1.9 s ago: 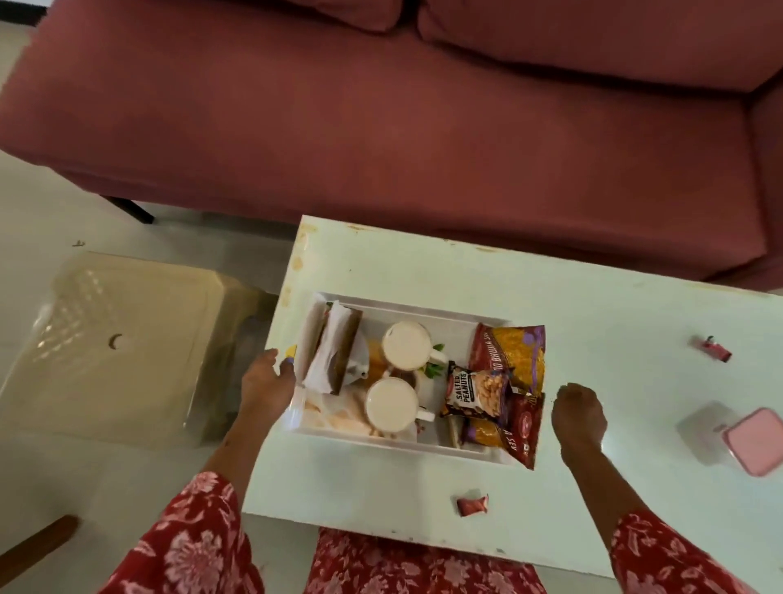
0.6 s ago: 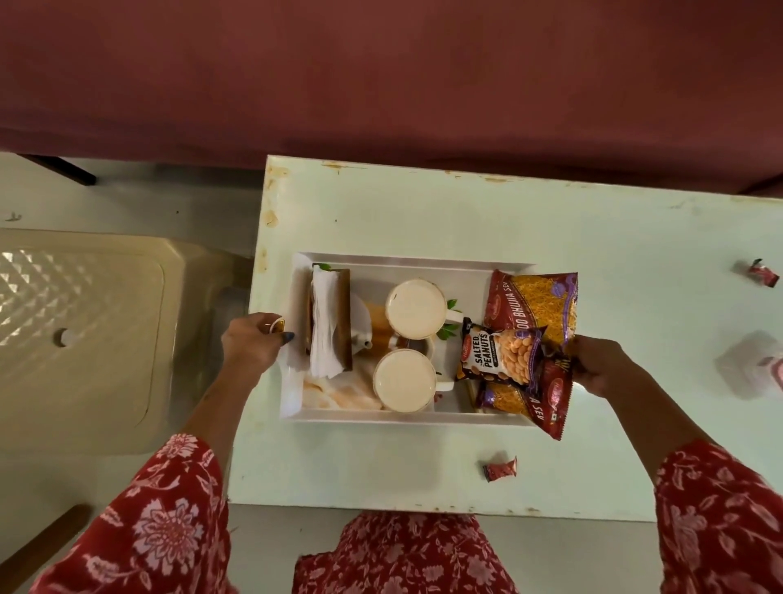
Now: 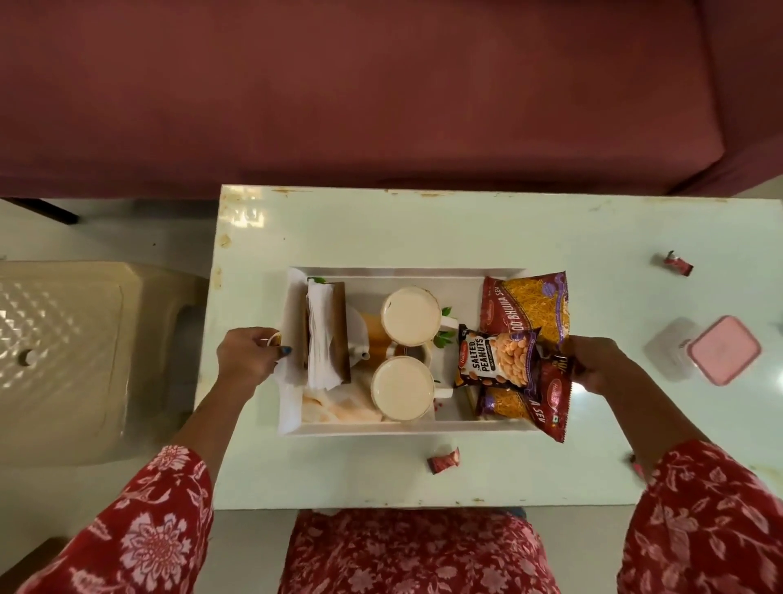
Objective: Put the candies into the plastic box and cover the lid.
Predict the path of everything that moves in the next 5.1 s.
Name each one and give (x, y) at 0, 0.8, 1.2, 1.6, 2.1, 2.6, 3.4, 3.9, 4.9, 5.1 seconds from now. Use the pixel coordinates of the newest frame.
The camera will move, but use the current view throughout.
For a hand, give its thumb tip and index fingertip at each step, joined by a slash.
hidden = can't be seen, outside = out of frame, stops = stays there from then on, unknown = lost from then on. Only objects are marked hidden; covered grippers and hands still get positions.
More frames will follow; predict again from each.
white tray with mugs, tissues and snacks: (410, 352) (525, 347) (517, 344) (524, 346) stops
pink plastic lid: (723, 350) (723, 350) (723, 350) (723, 350) (694, 332) (705, 346) (733, 365) (725, 390) stops
clear plastic box: (689, 350) (689, 350) (689, 350) (689, 350) (704, 348) (701, 357) (671, 356) (710, 398) (668, 377) (668, 377)
red wrapped candy: (636, 465) (636, 465) (636, 465) (636, 465) (636, 465) (636, 465) (636, 465) (636, 465) (637, 459) (616, 460)
left hand: (292, 347)/(276, 334) (417, 351)/(397, 337) (414, 348)/(394, 333) (408, 335)/(389, 319) (711, 330)/(683, 291) (734, 388)/(727, 376) (710, 338)/(702, 347) (756, 377)/(735, 383) (497, 473)/(466, 452) (473, 472)/(442, 446)
right hand: (552, 353)/(552, 346) (659, 351)/(661, 341) (650, 351)/(655, 341) (665, 339)/(661, 336) (726, 338)/(734, 321) (714, 352)/(732, 334) outside outside/(774, 391) (642, 473)/(664, 459) (636, 477)/(643, 463)

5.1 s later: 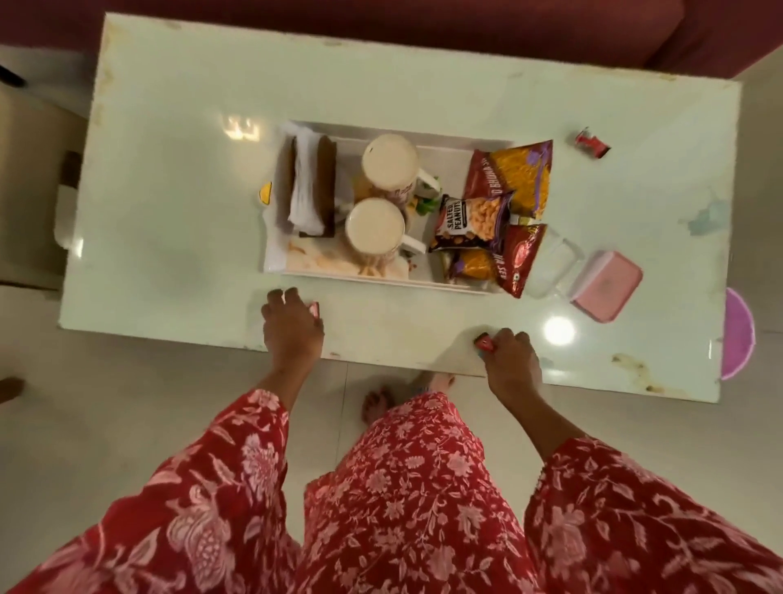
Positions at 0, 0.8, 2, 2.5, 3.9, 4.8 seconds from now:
pink plastic lid: (608, 285) (608, 285) (608, 285) (608, 285) (595, 287) (590, 276)
clear plastic box: (554, 266) (554, 266) (554, 266) (554, 266) (555, 265) (542, 283)
red wrapped candy: (314, 310) (425, 374) (565, 269) (571, 286) hidden hidden
red wrapped candy: (486, 343) (522, 365) (570, 178) (641, 219) hidden hidden
red wrapped candy: (592, 143) (592, 143) (578, 155) (655, 211) hidden hidden
left hand: (316, 320)/(292, 295) (425, 384)/(429, 380) (580, 266)/(572, 260) (588, 284)/(581, 286) (581, 290)/(557, 238) (555, 303)/(545, 280)
right hand: (487, 351)/(501, 341) (526, 383)/(528, 366) (588, 171)/(583, 161) (648, 225)/(658, 224) (593, 319)/(614, 248) (610, 318)/(600, 223)

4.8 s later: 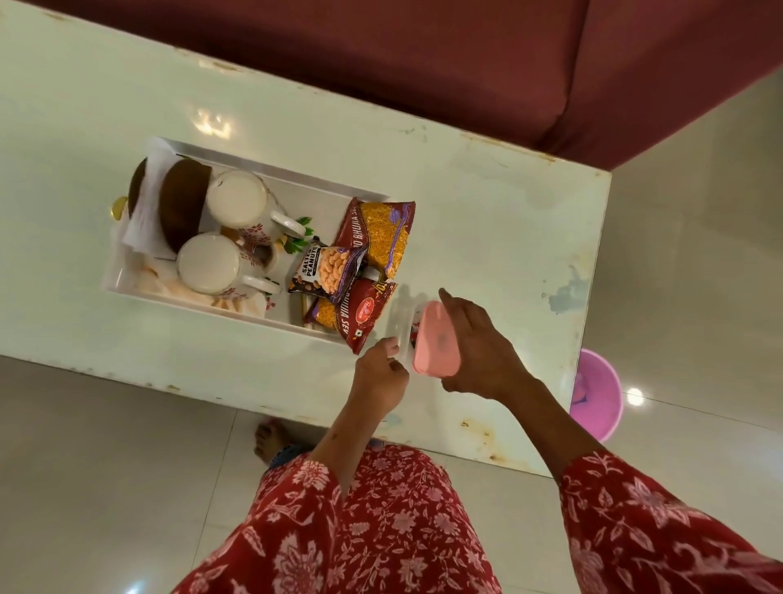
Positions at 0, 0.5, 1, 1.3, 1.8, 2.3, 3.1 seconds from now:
pink plastic lid: (437, 339) (426, 340) (429, 348) (428, 348) (428, 347) (426, 376) (422, 287)
clear plastic box: (411, 336) (403, 343) hidden hidden hidden (417, 371) (415, 288)
left hand: (392, 363)/(394, 337) (411, 369)/(400, 337) (409, 379)/(412, 302) (408, 376)/(411, 301) (410, 375)/(411, 301) (411, 403)/(404, 368) (350, 400)/(357, 384)
right hand: (443, 385)/(446, 289) (434, 382)/(429, 295) (444, 391)/(442, 303) (443, 384)/(443, 302) (447, 383)/(443, 299) (441, 396)/(445, 388) (434, 309)/(437, 303)

